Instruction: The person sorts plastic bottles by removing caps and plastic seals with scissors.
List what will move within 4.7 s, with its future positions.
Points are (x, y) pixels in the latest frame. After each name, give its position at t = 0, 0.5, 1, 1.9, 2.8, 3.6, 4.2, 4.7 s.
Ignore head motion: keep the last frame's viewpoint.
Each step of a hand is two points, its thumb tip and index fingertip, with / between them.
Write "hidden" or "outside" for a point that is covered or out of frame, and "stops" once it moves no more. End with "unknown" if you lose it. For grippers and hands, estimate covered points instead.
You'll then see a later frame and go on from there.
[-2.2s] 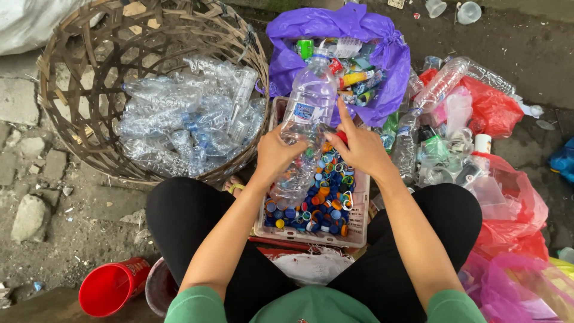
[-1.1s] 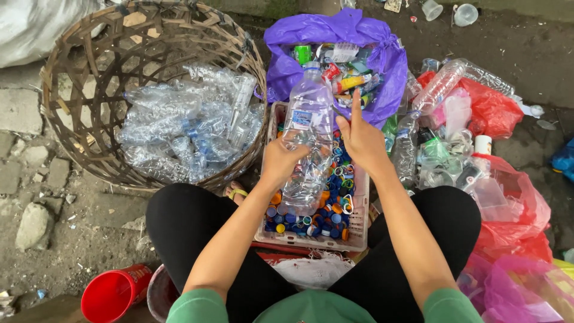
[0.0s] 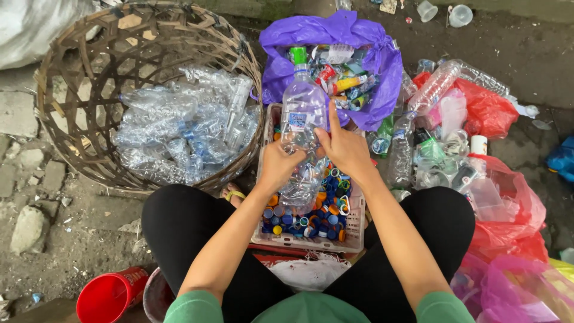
large clear plastic bottle with label: (302, 139) (307, 144) (303, 138) (304, 143) (309, 149) (305, 147) (305, 148) (308, 154)
right hand: (320, 131)/(332, 102) (330, 120)/(342, 97) (321, 125)/(337, 100) (322, 130)/(339, 106) (324, 122)/(343, 101) (314, 140)/(333, 112) (313, 139)/(333, 114) (322, 132)/(341, 110)

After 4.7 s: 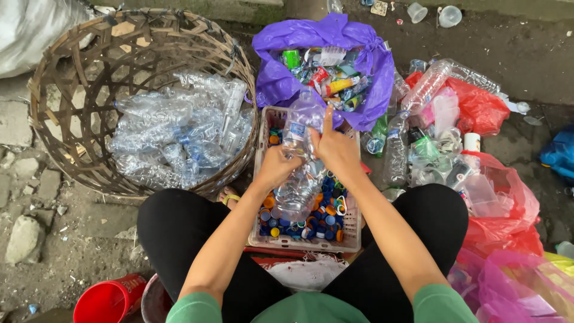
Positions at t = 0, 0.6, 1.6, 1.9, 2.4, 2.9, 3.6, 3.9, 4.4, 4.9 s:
large clear plastic bottle with label: (300, 154) (299, 151) (307, 161) (296, 145) (298, 147) (298, 152) (297, 152) (296, 155) (297, 157) (311, 128)
red-handled cutting tool: hidden hidden hidden (313, 151) (315, 147) (313, 152) (311, 144) (309, 150) (309, 147) (324, 119)
left hand: (300, 162)/(299, 160) (300, 159)/(299, 157) (309, 163)/(304, 165) (298, 146)/(295, 146) (302, 142)/(298, 139) (306, 152)/(303, 153) (298, 154)/(295, 154) (299, 157)/(297, 156) (301, 158)/(299, 157) (313, 129)/(308, 130)
right hand: (313, 131)/(331, 109) (305, 140)/(323, 116) (319, 125)/(339, 107) (308, 153)/(320, 132) (310, 149)/(323, 146) (308, 151)/(321, 153) (303, 141)/(317, 147) (303, 150)/(316, 152) (301, 145)/(314, 151) (318, 116)/(332, 123)

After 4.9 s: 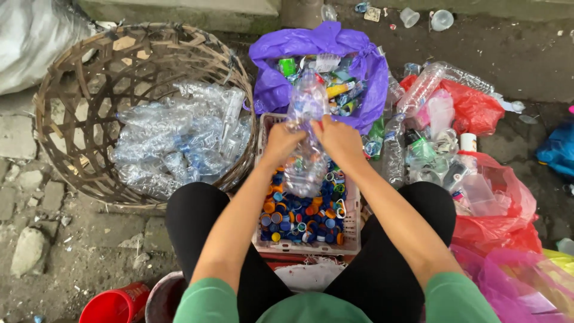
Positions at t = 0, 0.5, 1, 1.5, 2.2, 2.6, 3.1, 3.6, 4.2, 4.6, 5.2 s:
large clear plastic bottle with label: (306, 135) (322, 127) (318, 125) (321, 133) (327, 137) (319, 127) stops
red-handled cutting tool: (318, 126) (334, 109) (329, 114) (336, 107) (341, 106) (329, 118) (333, 120) (330, 118) (331, 119) (331, 116) (342, 105)
left hand: (308, 136)/(304, 137) (324, 127)/(322, 124) (321, 125)/(319, 124) (323, 132)/(326, 125) (328, 135)/(327, 133) (323, 125)/(320, 125) (321, 129)/(318, 126) (318, 130)/(315, 129) (317, 131)/(317, 128) (319, 134)/(318, 131) (321, 130)/(324, 118)
right hand: (312, 123)/(327, 129) (330, 105)/(342, 115) (324, 111)/(336, 120) (331, 103)/(341, 114) (335, 103)/(344, 114) (324, 116)/(335, 125) (328, 118)/(338, 128) (325, 116)/(336, 126) (324, 117)/(335, 126) (325, 112)/(336, 123) (337, 99)/(344, 113)

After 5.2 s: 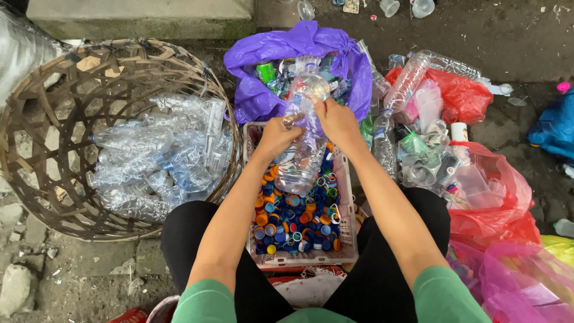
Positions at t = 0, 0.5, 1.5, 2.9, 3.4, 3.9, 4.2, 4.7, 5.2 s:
large clear plastic bottle with label: (303, 132) (301, 119) (305, 113) (289, 125) (287, 130) (287, 134) (289, 134) (291, 136) (295, 140)
red-handled cutting tool: (322, 106) (333, 101) (329, 110) (305, 122) stops
left hand: (303, 134)/(305, 121) (304, 121)/(299, 113) (304, 109)/(298, 105) (289, 115)/(285, 115) (290, 121)/(286, 117) (287, 128)/(284, 122) (287, 129)/(286, 123) (290, 130)/(287, 124) (292, 133)/(291, 127)
right hand: (316, 101)/(325, 113) (325, 103)/(330, 102) (319, 112)/(330, 110) (303, 127)/(307, 117) (301, 129)/(307, 124) (299, 128)/(310, 129) stops

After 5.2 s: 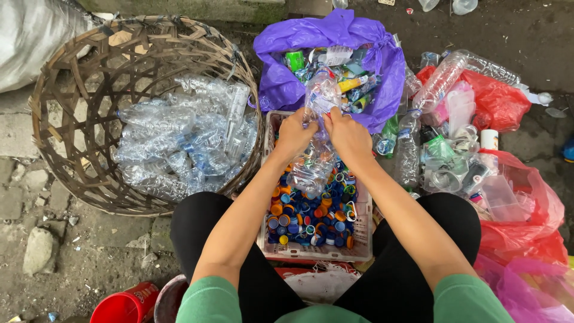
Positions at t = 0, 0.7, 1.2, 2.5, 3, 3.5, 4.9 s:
large clear plastic bottle with label: (317, 133) (319, 136) (322, 141) (316, 131) (329, 159) (321, 132) (321, 133)
red-handled cutting tool: (328, 116) (330, 115) (335, 111) (326, 118) (346, 105) (331, 114) (332, 114)
left hand: (316, 125)/(315, 119) (318, 128)/(318, 122) (322, 133)/(323, 128) (315, 123)/(316, 115) (332, 145)/(333, 137) (321, 120)/(321, 114) (320, 121)/(319, 118)
right hand: (324, 117)/(337, 121) (326, 116)/(338, 120) (332, 111)/(342, 115) (323, 118)/(334, 121) (344, 104)/(354, 111) (328, 116)/(341, 120) (328, 116)/(339, 121)

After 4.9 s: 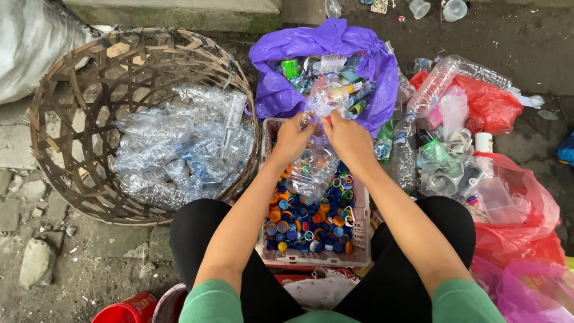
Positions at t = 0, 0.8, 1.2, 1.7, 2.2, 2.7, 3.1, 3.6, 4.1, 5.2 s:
red-handled cutting tool: (327, 120) (327, 120) (328, 118) (329, 117) (330, 118) (328, 121) (337, 113) (327, 120) (341, 113) (329, 118)
right hand: (323, 122)/(335, 126) (322, 120)/(334, 125) (324, 118)/(335, 125) (325, 117)/(336, 123) (327, 119)/(338, 124) (324, 121)/(334, 126) (333, 112)/(342, 119) (324, 121)/(335, 126) (336, 110)/(343, 119) (326, 120)/(336, 123)

